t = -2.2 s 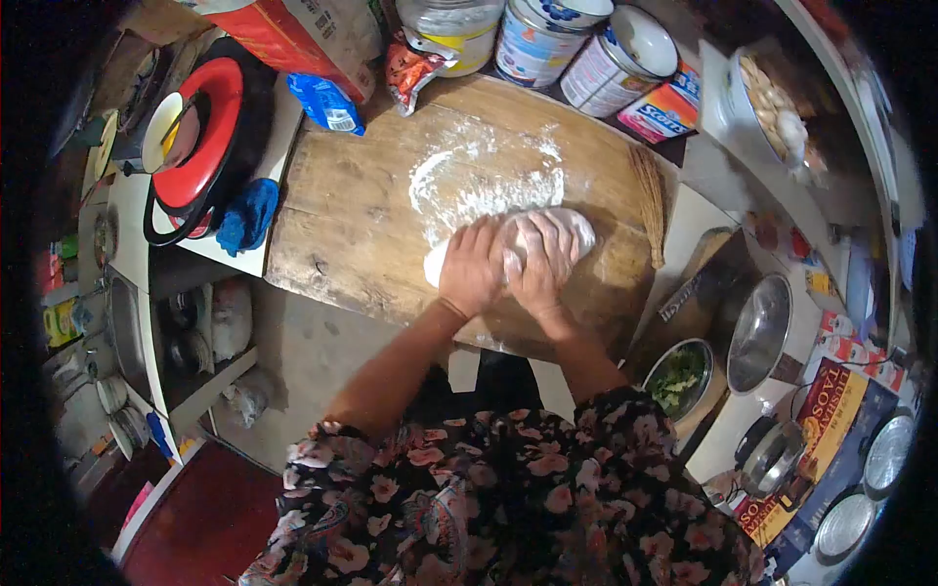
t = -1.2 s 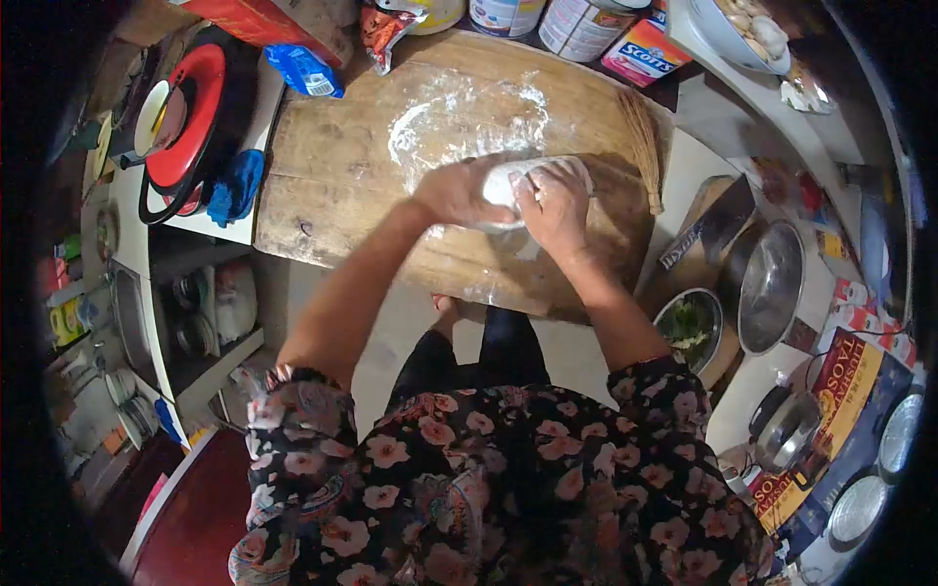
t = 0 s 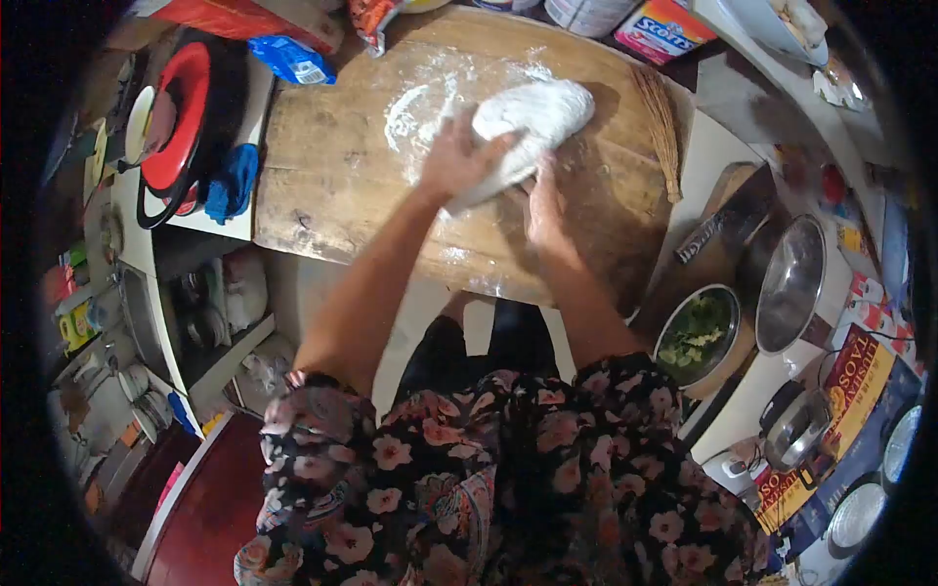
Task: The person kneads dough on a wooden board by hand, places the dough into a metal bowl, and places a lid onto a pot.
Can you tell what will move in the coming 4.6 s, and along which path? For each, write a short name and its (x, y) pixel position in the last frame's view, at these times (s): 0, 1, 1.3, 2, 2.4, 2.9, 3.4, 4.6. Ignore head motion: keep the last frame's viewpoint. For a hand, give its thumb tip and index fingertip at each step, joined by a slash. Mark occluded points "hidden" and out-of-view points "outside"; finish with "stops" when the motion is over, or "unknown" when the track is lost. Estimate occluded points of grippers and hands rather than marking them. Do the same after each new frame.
white dough: (520, 135) (449, 131) (456, 131) (428, 158) (435, 105) (441, 173) (433, 108) (453, 95)
left hand: (508, 139)/(469, 109) (447, 101)/(413, 71) (438, 71)/(409, 61) (429, 168)/(410, 132) (408, 78)/(388, 59) (449, 189)/(439, 156) (424, 82)/(412, 65) (455, 78)/(440, 48)
right hand: (546, 150)/(533, 153) (448, 68)/(470, 43) (447, 64)/(460, 52) (403, 157)/(427, 113) (404, 59)/(426, 49) (431, 177)/(449, 151) (413, 68)/(431, 58) (455, 52)/(462, 38)

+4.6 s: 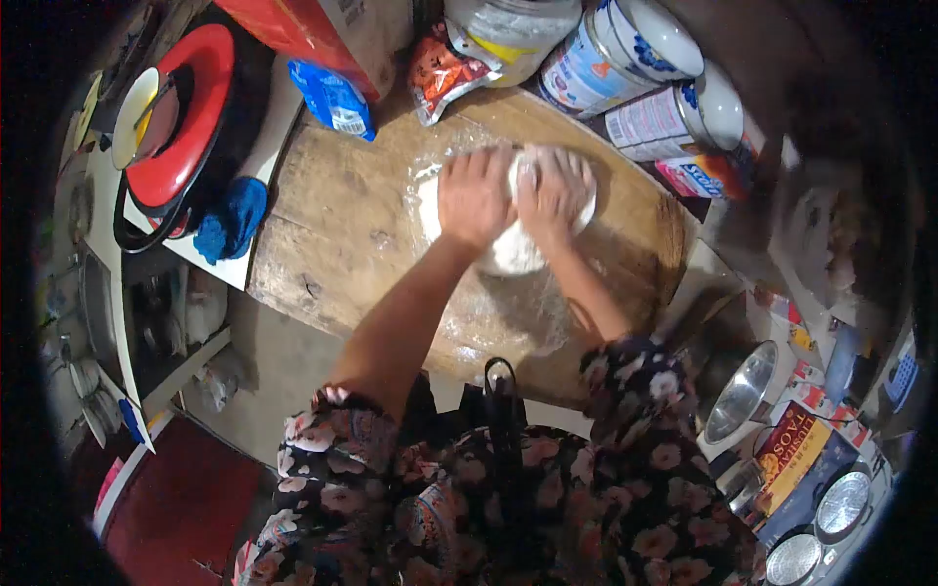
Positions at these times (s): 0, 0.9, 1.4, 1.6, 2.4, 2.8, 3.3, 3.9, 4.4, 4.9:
white dough: (509, 208) (550, 284) (563, 203) (554, 280) (548, 241) (545, 319) (543, 325) (536, 310) (533, 361) (542, 312)
left hand: (513, 188)/(507, 149) (563, 303)/(571, 264) (582, 162)/(564, 137) (581, 236)/(554, 218) (571, 205)/(558, 182) (571, 264)/(539, 244) (547, 330)/(540, 288) (553, 223)/(534, 215) (541, 364)/(542, 332) (564, 277)/(555, 238)
right hand: (525, 165)/(532, 146) (573, 298)/(591, 270) (593, 151)/(597, 160) (574, 299)/(582, 288) (561, 201)/(578, 187) (579, 331)/(578, 324) (549, 332)/(566, 295) (565, 293)/(575, 282) (545, 372)/(561, 342) (564, 279)/(583, 255)

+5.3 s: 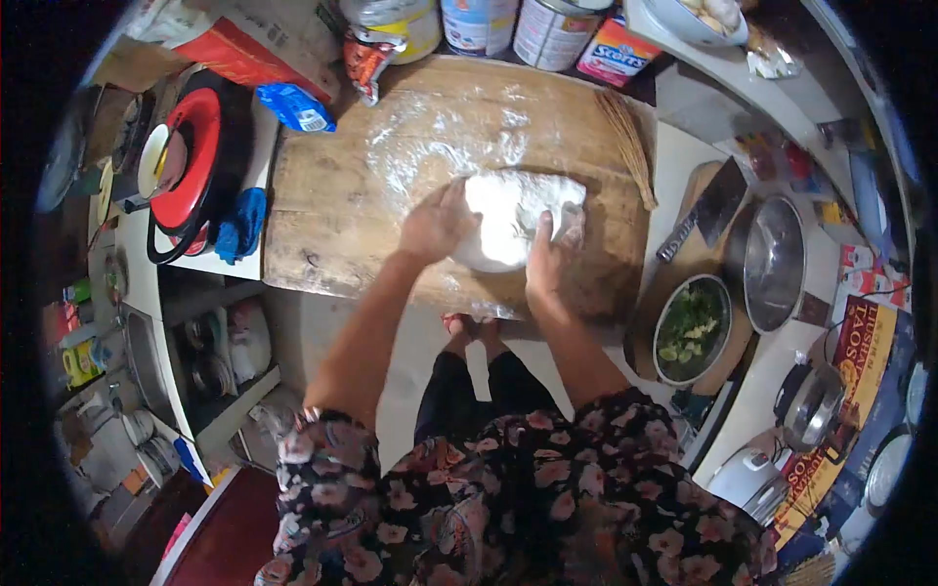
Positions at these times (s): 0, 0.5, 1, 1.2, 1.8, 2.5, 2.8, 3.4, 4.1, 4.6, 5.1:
white dough: (510, 218) (464, 209) (464, 180) (463, 193) (441, 214) (436, 170) (439, 211) (437, 163) (445, 212) (439, 147) (442, 174)
left hand: (479, 218)/(461, 176) (444, 191)/(407, 169) (454, 123)/(433, 96) (448, 129)/(437, 108) (443, 240)/(426, 209) (424, 114)/(423, 111) (458, 208)/(444, 188) (446, 157)/(443, 128) (452, 237)/(444, 177) (452, 163)/(434, 119) (440, 198)/(443, 130)
right hand: (540, 216)/(576, 206) (442, 168)/(461, 133) (459, 100)/(473, 102) (466, 124)/(471, 130) (428, 234)/(436, 198) (425, 122)/(443, 116) (460, 201)/(472, 189) (429, 138)/(446, 113) (443, 210)/(456, 177) (434, 136)/(450, 113) (450, 160)/(458, 156)

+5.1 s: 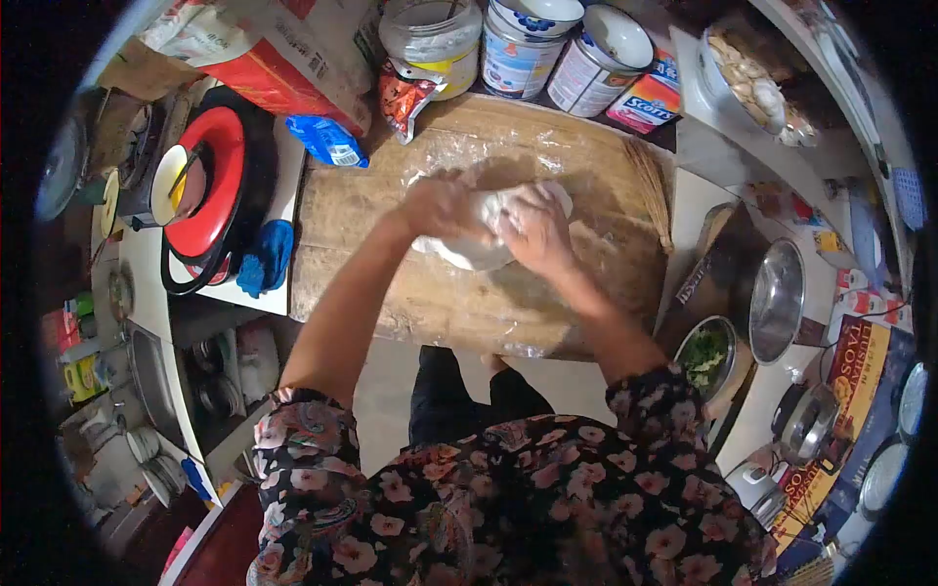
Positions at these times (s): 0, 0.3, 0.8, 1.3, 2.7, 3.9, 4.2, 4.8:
white dough: (488, 227) (502, 255) (489, 189) (526, 224) (566, 268) (562, 265) (560, 263) (467, 234)
left hand: (483, 249)/(484, 178) (498, 279)/(494, 241) (499, 200)/(466, 135) (522, 252)/(501, 220) (465, 158)/(447, 117) (542, 207)/(558, 182) (516, 249)/(516, 217) (476, 255)/(462, 210)
right hand: (501, 218)/(506, 213) (494, 263)/(505, 234) (471, 142)/(491, 124) (534, 251)/(558, 249) (576, 290)/(597, 286) (569, 291)/(592, 278) (568, 287)/(588, 275) (564, 286)/(594, 259)

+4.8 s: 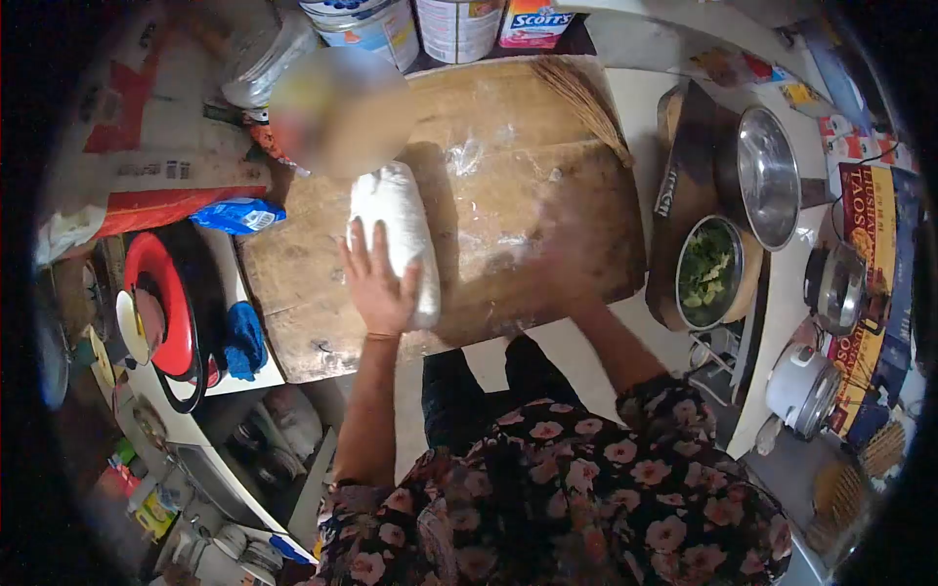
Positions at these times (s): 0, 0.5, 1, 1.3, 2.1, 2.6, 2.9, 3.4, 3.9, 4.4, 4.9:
white dough: (396, 243) (384, 247) (383, 245) (381, 242) (451, 247) (446, 230) (446, 241) (458, 248) (438, 211) (457, 273) (427, 203)
left hand: (415, 259)/(379, 222) (373, 253)/(348, 221) (372, 254)/(346, 223) (368, 255)/(344, 224) (423, 235)/(389, 220) (426, 169)/(406, 137) (395, 142)/(398, 136) (470, 252)/(449, 223) (421, 147)/(398, 122) (475, 276)/(452, 249) (425, 168)/(406, 146)
right hand: (523, 249)/(545, 206) (436, 267)/(438, 236) (435, 295)/(428, 251) (497, 152)/(510, 111) (459, 220)/(470, 201) (423, 157)/(432, 133) (431, 167)/(438, 169) (455, 260)/(457, 217) (411, 143)/(429, 134) (457, 277)/(458, 253) (407, 164)/(414, 135)

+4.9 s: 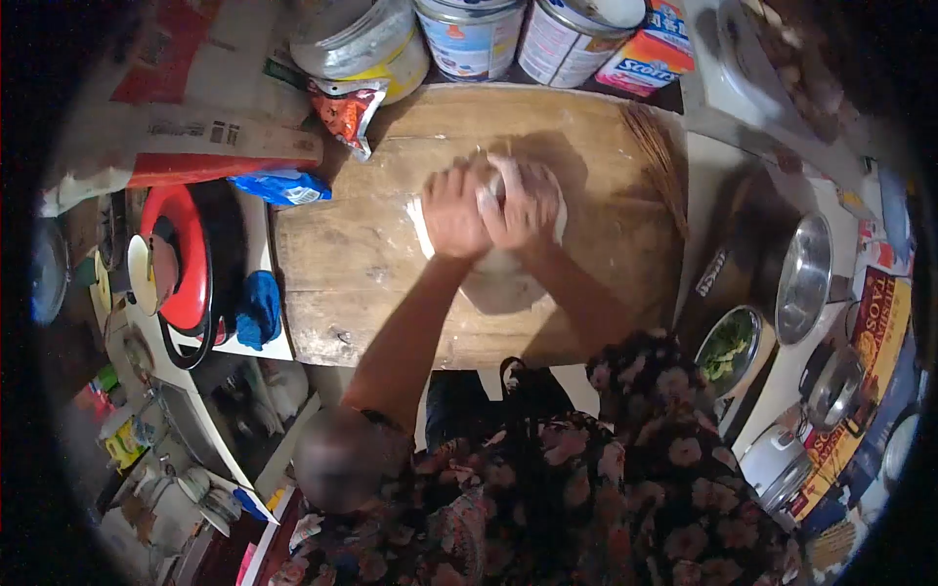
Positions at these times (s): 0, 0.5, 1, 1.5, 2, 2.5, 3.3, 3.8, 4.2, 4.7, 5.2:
white dough: (491, 231) (509, 299) (519, 260) (515, 256) (545, 310) (542, 225) (474, 326) (455, 296) (455, 217) (451, 159) (460, 212)
left hand: (495, 193)/(481, 164) (516, 270)/(492, 241) (526, 271)/(510, 233) (503, 180)/(490, 158) (549, 329)/(542, 300) (563, 182)/(539, 134) (482, 346)/(454, 312) (462, 329)/(445, 289) (455, 209)/(437, 170) (450, 163)/(438, 116) (459, 231)/(418, 193)
right hand: (482, 189)/(496, 158) (516, 320)/(524, 292) (521, 274)/(532, 238) (514, 224)/(531, 210) (556, 329)/(572, 293) (560, 181)/(576, 165) (473, 355)/(474, 321) (469, 324)/(473, 285) (450, 201)/(463, 168) (448, 151)/(456, 117) (468, 194)/(474, 164)

